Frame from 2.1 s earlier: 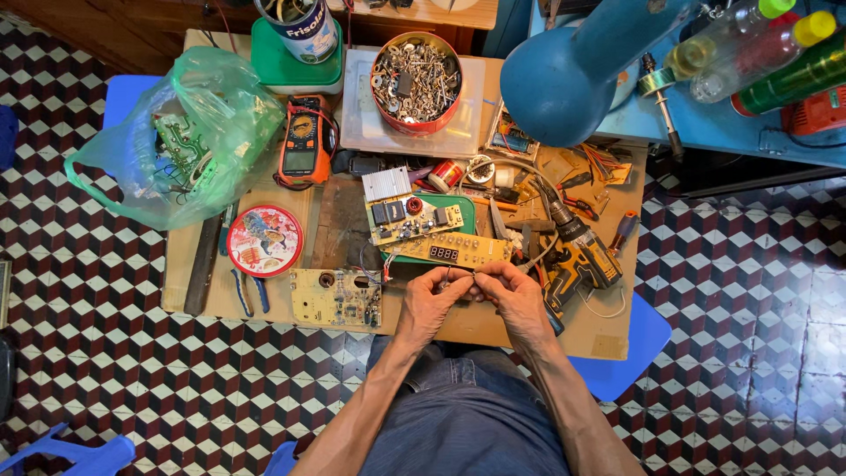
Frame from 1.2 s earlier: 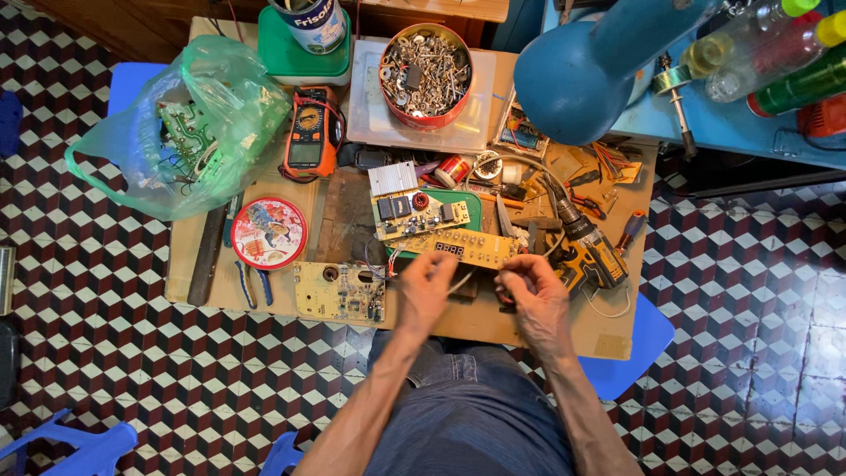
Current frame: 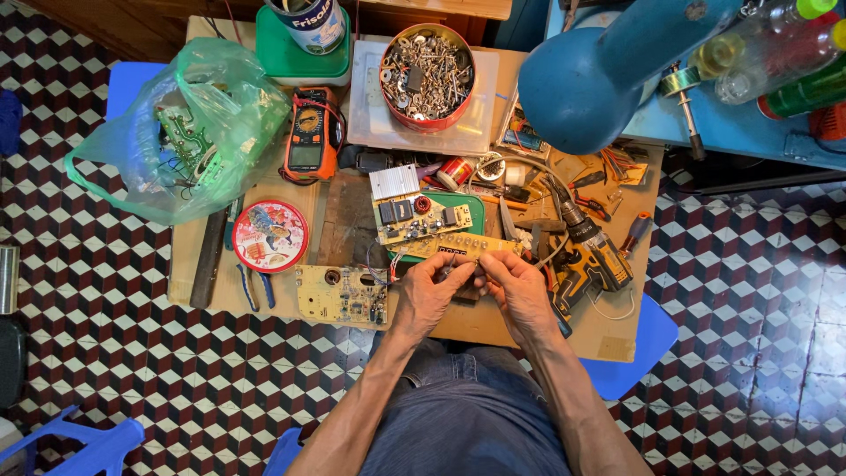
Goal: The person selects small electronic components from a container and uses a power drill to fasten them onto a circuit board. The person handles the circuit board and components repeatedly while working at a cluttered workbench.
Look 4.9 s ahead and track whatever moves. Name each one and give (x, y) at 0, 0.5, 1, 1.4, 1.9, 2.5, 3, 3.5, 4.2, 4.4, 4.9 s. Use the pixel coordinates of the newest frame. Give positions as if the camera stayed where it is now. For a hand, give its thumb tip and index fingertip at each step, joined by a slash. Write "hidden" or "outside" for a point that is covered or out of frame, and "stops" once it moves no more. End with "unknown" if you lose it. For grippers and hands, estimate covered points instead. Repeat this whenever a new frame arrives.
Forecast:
left hand: (467, 267)/(471, 265) (470, 268)/(470, 265) (472, 269)/(472, 269) (473, 270)/(474, 268) (471, 270)/(472, 271) (459, 246)/(457, 247) (454, 244)/(451, 246) (453, 242)/(447, 239) (453, 239)/(448, 236) (455, 240)/(450, 240) (454, 239)/(455, 241)
right hand: (488, 258)/(479, 259) (492, 260)/(483, 262) (488, 266)/(479, 265) (490, 265)/(483, 266) (483, 265)/(479, 266) (472, 221)/(476, 225) (471, 225)/(478, 231) (470, 221)/(478, 232) (463, 221)/(471, 226) (464, 222)/(474, 227) (474, 233)/(476, 241)

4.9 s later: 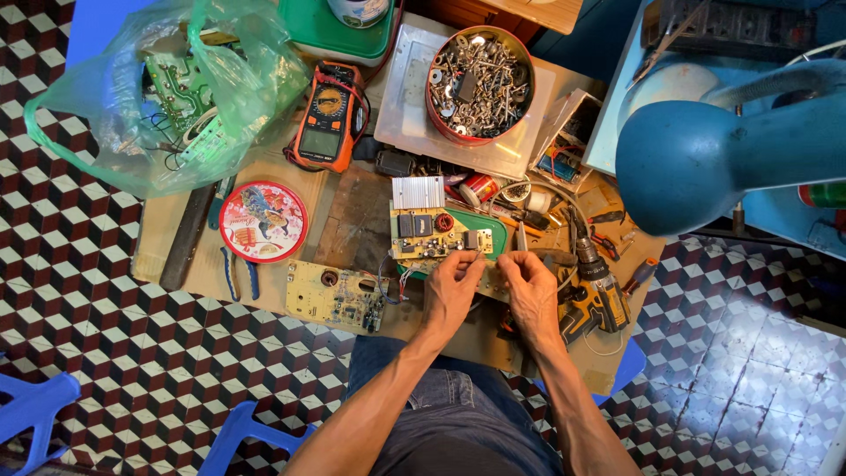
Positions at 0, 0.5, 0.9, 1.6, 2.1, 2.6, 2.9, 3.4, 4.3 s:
yellow and black cordless drill: (599, 294) (599, 294) (604, 293) (679, 399) (595, 330) (598, 315) stops
left hand: (482, 261)/(479, 261) (499, 272)/(501, 271) (494, 268)/(495, 266) (493, 228)/(489, 225) (492, 229)/(487, 225) (495, 228)/(491, 226) (495, 229)/(490, 227) (491, 228)/(485, 227) (487, 237)/(485, 232)
right hand: (503, 259)/(500, 265) (533, 275)/(524, 280) (570, 309)/(571, 317) (637, 390)/(643, 377) (561, 345)/(567, 331) (561, 330)/(560, 327) stops

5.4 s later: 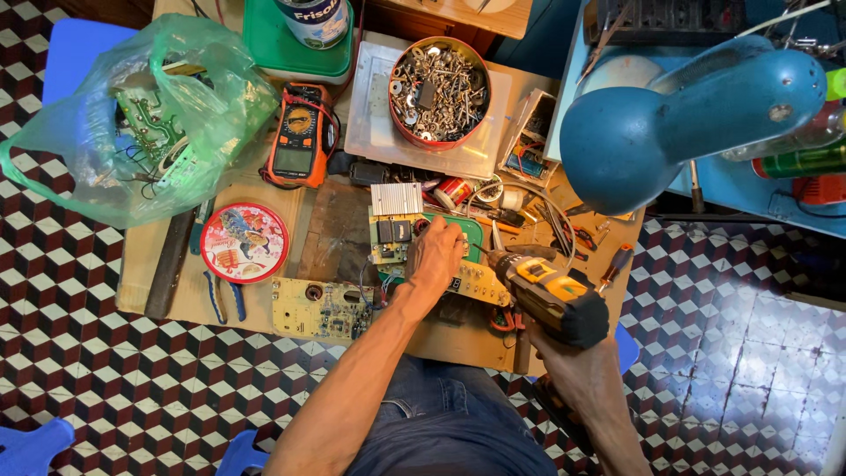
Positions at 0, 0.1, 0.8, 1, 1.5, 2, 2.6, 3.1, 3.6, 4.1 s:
yellow and black cordless drill: (554, 301) (559, 300) (556, 299) (554, 297) (561, 297) (559, 296) (555, 293) (543, 292) (531, 276) (542, 264)
right hand: (528, 326)/(536, 308) (531, 326)/(538, 305) (526, 325)/(536, 304) (525, 323)/(534, 305) (530, 323)/(539, 304) (528, 327)/(533, 306) (525, 323)/(531, 304) (525, 320)/(532, 292) (525, 306)/(533, 291) (516, 297)/(525, 271)

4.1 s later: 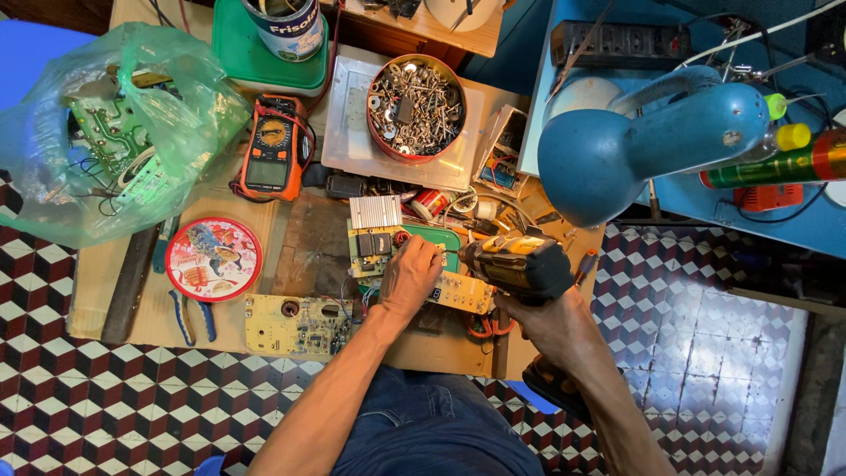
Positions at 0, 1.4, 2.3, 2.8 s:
right hand: (501, 301)/(508, 276) (501, 301)/(508, 271) (500, 303)/(504, 293) (503, 303)/(506, 275)

